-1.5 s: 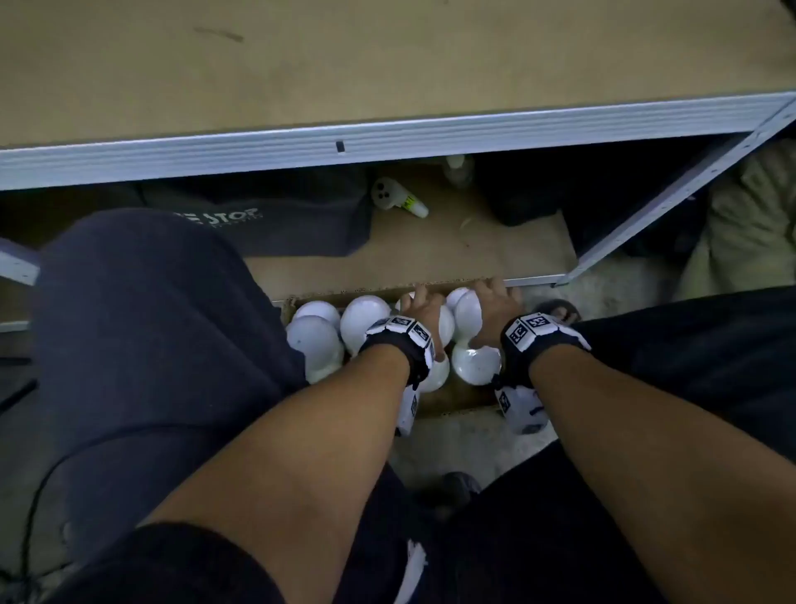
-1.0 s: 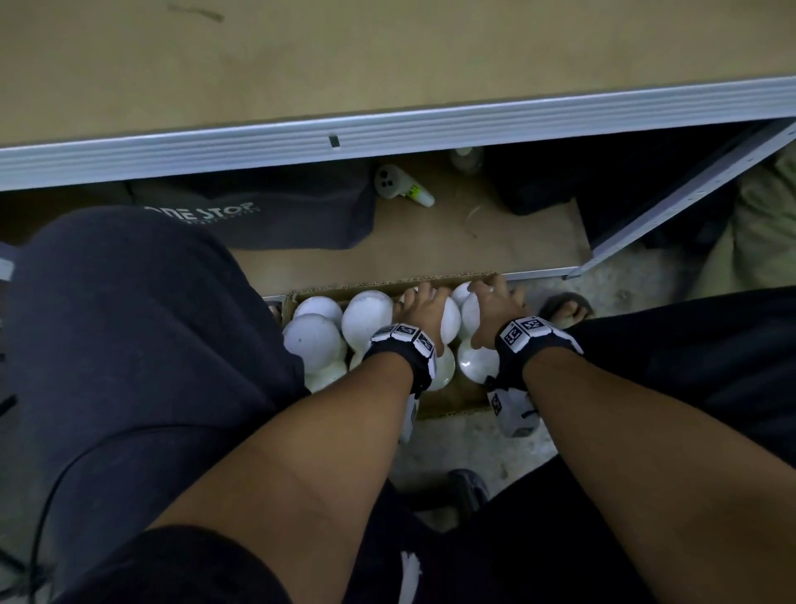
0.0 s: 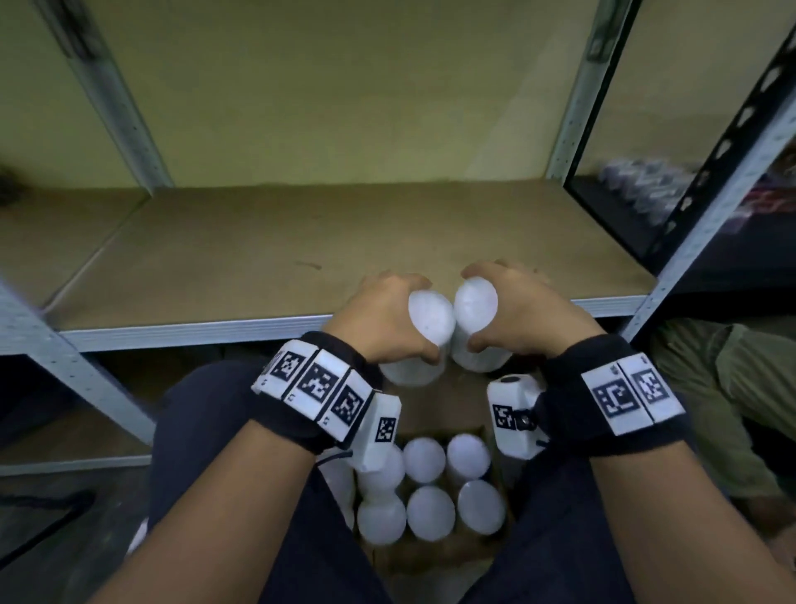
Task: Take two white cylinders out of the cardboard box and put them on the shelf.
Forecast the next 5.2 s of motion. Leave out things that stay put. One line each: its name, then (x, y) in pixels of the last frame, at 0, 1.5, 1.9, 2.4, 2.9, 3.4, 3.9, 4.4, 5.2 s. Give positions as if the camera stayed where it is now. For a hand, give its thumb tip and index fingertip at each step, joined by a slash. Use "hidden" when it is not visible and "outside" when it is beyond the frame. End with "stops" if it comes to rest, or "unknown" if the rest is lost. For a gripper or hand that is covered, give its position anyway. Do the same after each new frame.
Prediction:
white cylinder: (420, 334) (407, 271) (419, 255) (439, 226) (446, 198) (450, 177) (445, 171) (439, 174) (439, 174)
white cylinder: (479, 323) (461, 271) (469, 253) (478, 220) (479, 194) (479, 176) stops
left hand: (440, 356)/(434, 287) (397, 268)/(417, 252) (413, 249)/(429, 236) (437, 216)/(445, 207) (445, 186)/(451, 179) (446, 164)/(452, 159) (450, 171)/(451, 150) (432, 213)/(431, 188) (356, 390)/(347, 363)
right hand: (467, 347)/(462, 273) (468, 266)/(462, 250) (476, 244)/(471, 232) (487, 212)/(483, 204) (487, 183)/(483, 178) (488, 164)/(483, 163) (477, 172)/(483, 153) (474, 211)/(473, 192) (391, 379)/(395, 363)

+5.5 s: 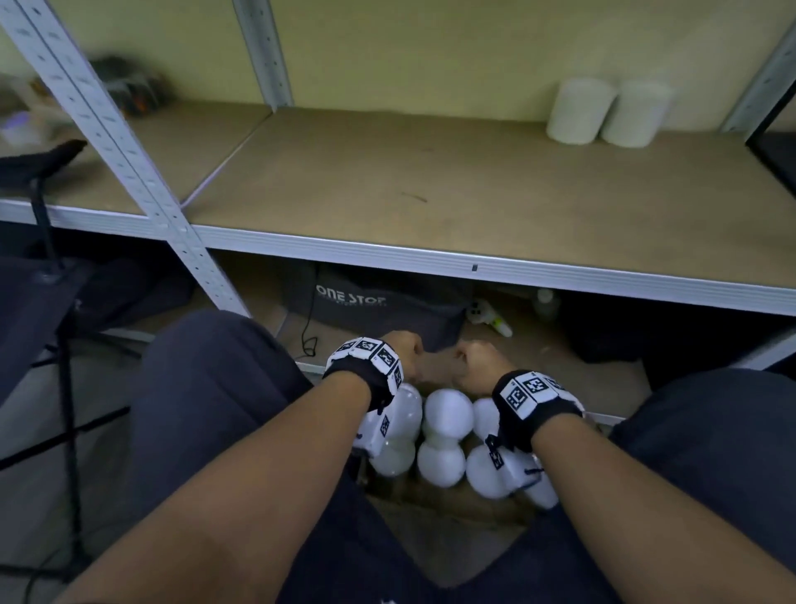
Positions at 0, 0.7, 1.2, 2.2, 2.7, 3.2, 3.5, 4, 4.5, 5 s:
white cylinder: (402, 415) (405, 414) (430, 373) (487, 224) (484, 220) (484, 217) (485, 212) (484, 176) (482, 133) (488, 103)
white cylinder: (448, 418) (438, 416) (463, 373) (562, 224) (551, 221) (552, 219) (550, 214) (540, 176) (530, 129) (527, 100)
left hand: (419, 382)/(420, 359) (408, 445)/(408, 390) (434, 400)/(430, 347) (512, 244)/(500, 171) (506, 224)/(489, 187) (476, 208)/(489, 194) (474, 197)/(488, 189) (471, 161)/(487, 157) (474, 123)/(485, 119) (479, 94)/(489, 92)
right hand: (453, 379)/(453, 360) (439, 447)/(433, 398) (453, 401)/(460, 352) (542, 240)/(572, 185) (533, 223)/(552, 186) (574, 208)/(559, 207) (564, 204)/(552, 202) (554, 164)/(541, 166) (540, 119)/(533, 125) (540, 95)/(528, 96)

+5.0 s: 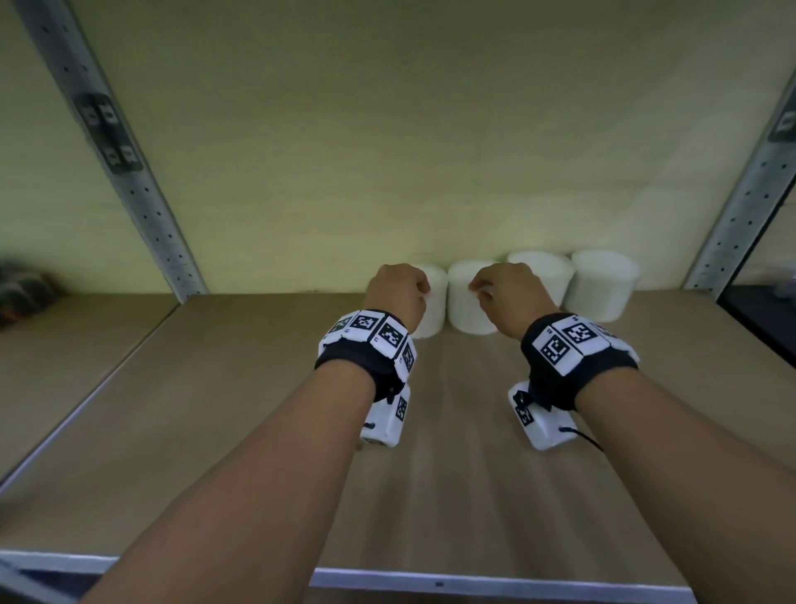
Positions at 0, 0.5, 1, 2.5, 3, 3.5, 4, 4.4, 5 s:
white cylinder: (427, 300) (427, 286) (420, 286) stops
white cylinder: hidden hidden hidden outside outside outside outside outside (503, 595)
white cylinder: hidden hidden hidden outside outside outside outside outside (620, 590)
left hand: (414, 293)/(426, 285) (424, 302)/(426, 270) (463, 376)/(458, 328) outside outside outside outside outside/(618, 599) (518, 556)/(491, 480)
right hand: (486, 289)/(472, 285) (488, 292)/(472, 269) (534, 382)/(524, 342) outside outside outside outside outside/(710, 603) (555, 533)/(548, 444)

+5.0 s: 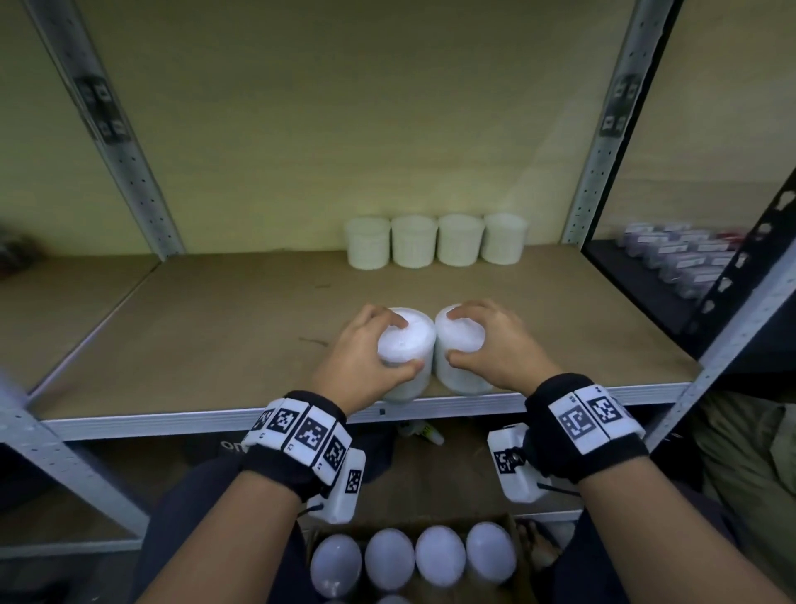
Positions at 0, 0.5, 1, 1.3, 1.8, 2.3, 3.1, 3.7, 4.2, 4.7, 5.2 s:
white cylinder: (405, 351) (408, 353) (399, 351) (355, 336) (307, 298) (279, 264) (279, 242) stops
white cylinder: (463, 347) (466, 347) (456, 343) (410, 329) (355, 289) (322, 257) (318, 242) stops
left hand: (422, 362)/(409, 329) (418, 348)/(414, 336) (394, 345)/(401, 339) (347, 331)/(355, 326) (296, 291)/(303, 288) (269, 256)/(275, 254) (279, 253)/(276, 230) (302, 310)/(299, 278) (341, 428)/(335, 397) (352, 542)/(349, 515) outside/(363, 582)
right hand: (446, 357)/(446, 316) (472, 357)/(466, 329) (470, 349)/(456, 331) (420, 330)/(409, 316) (362, 287)/(352, 275) (329, 258)/(319, 244) (315, 256)/(314, 228) (331, 309)/(328, 285) (372, 421)/(370, 404) (389, 524)/(384, 505) outside/(388, 577)

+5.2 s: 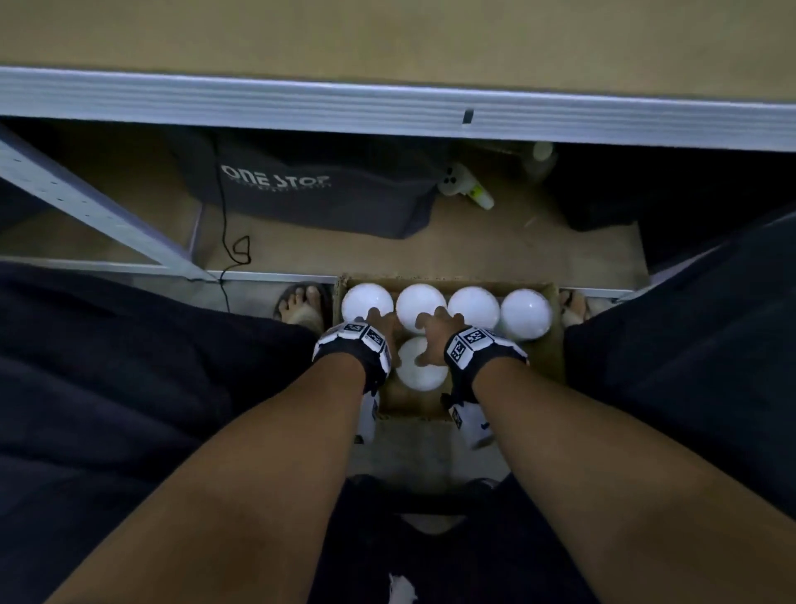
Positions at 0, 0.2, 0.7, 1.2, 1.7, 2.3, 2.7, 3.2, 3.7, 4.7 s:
white cylinder: (372, 367) (376, 360) (379, 360) (390, 334) (445, 236) outside outside outside outside outside
white cylinder: (420, 364) (412, 363) (411, 361) (435, 340) (509, 241) outside outside outside outside outside
left hand: (402, 370)/(390, 324) (386, 372)/(392, 328) (384, 368)/(384, 343) (407, 345)/(400, 303) (460, 264)/(456, 164) outside outside outside outside outside
right hand: (416, 362)/(421, 324) (406, 374)/(413, 340) (402, 358)/(413, 338) (425, 361)/(431, 308) (475, 284)/(490, 177) outside outside outside outside outside

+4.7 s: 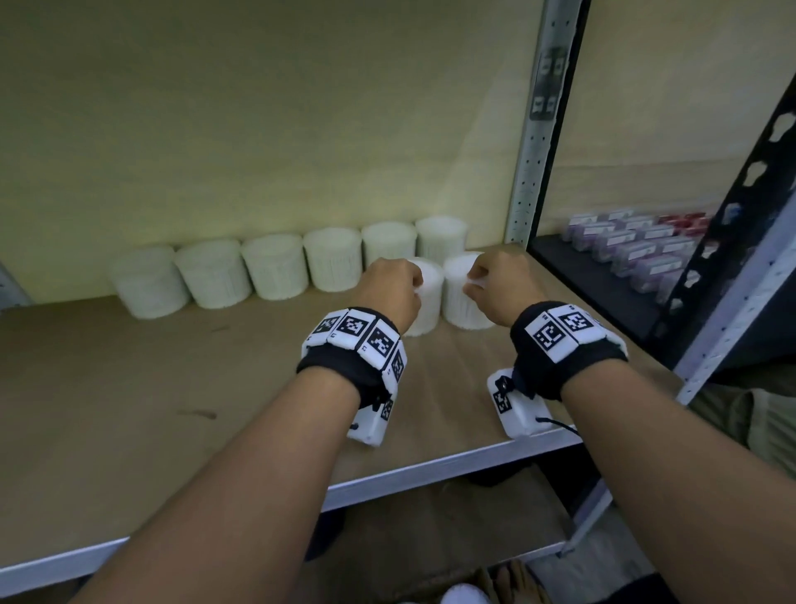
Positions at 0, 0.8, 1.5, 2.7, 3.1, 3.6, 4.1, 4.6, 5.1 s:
white cylinder: (422, 295) (422, 277) (410, 283) stops
white cylinder: (468, 290) (463, 269) (469, 275) stops
white cylinder: outside outside outside outside outside outside outside (425, 583) (342, 473)
white cylinder: outside outside outside outside outside outside outside (508, 564) (452, 443)
left hand: (411, 288)/(419, 275) (415, 278)/(417, 255) (444, 408)/(433, 357) outside outside outside outside/(420, 577) outside/(440, 505) (371, 505)/(349, 432)
right hand: (467, 284)/(473, 278) (468, 268)/(467, 249) (475, 399)/(470, 372) outside outside/(450, 593) outside/(453, 593) outside/(452, 571) outside/(471, 502) (425, 498)/(425, 424)

